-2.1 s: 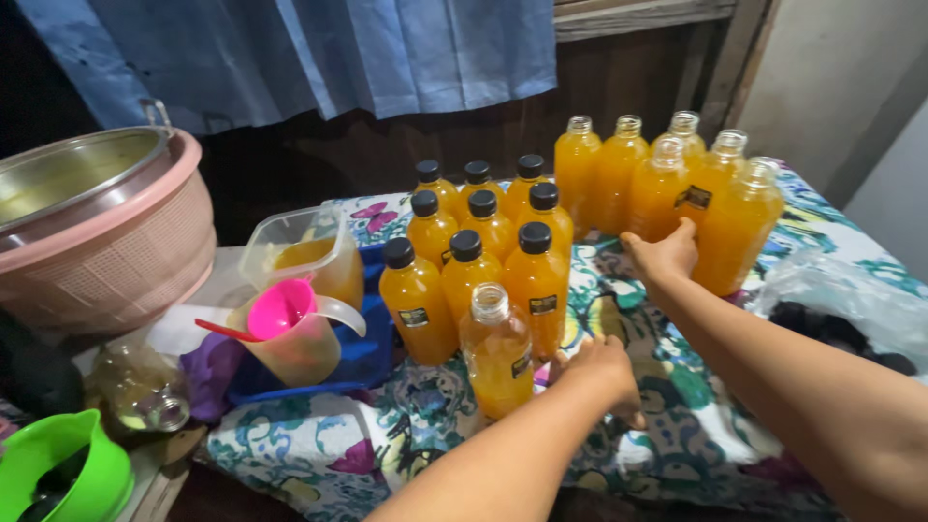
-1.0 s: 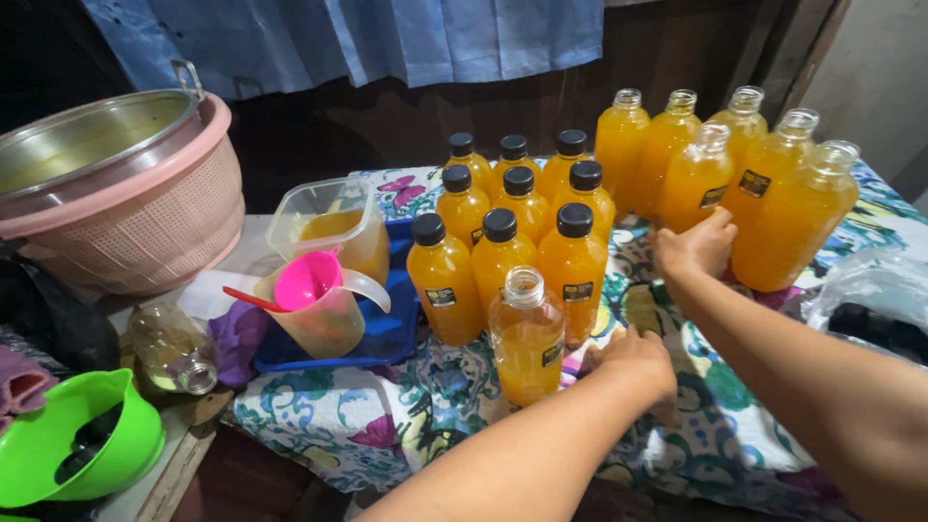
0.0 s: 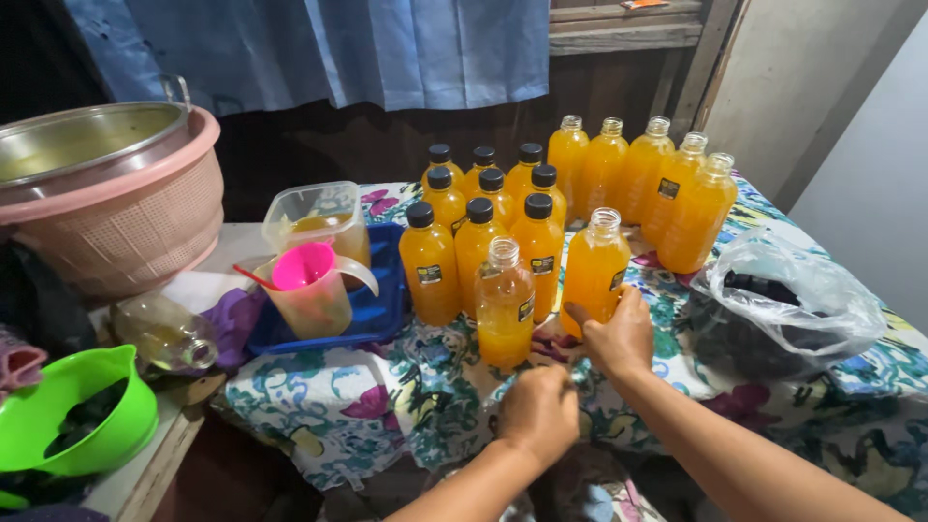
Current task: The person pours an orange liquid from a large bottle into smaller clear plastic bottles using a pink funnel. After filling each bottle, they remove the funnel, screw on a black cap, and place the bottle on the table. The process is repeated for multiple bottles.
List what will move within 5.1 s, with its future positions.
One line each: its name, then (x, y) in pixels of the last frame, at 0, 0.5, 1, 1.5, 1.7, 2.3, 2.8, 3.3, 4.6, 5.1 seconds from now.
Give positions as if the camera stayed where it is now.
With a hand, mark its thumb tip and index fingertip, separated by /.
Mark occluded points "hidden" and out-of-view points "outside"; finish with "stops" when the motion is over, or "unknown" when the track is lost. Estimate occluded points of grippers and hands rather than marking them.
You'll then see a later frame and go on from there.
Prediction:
partly filled clear bottle: (505, 306) (500, 294) (523, 269) (535, 244) (540, 235) (546, 230) (549, 226) (551, 224) stops
left hand: (572, 395)/(564, 385) (537, 323)/(470, 288) (548, 297)/(496, 253) (543, 283)/(507, 211) (539, 280)/(515, 206) (528, 264)/(522, 203) (527, 262)/(524, 201) (521, 256)/(524, 204) (523, 258)/(525, 203) (526, 262)/(527, 203)
right hand: (568, 307)/(616, 292) (561, 335)/(612, 295) stops

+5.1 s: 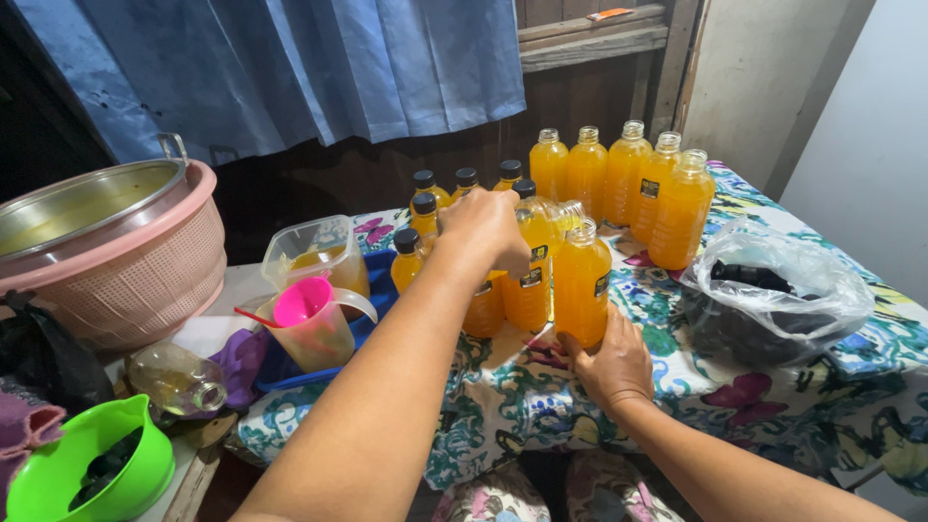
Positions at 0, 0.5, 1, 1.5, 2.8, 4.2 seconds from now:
partly filled clear bottle: (534, 231) (531, 236) (499, 262) (496, 301) stops
left hand: (512, 274)/(509, 216) (517, 279)/(507, 218) (521, 292)/(479, 235) (528, 318)/(471, 274) (611, 255)/(575, 206) (591, 268)/(563, 214)

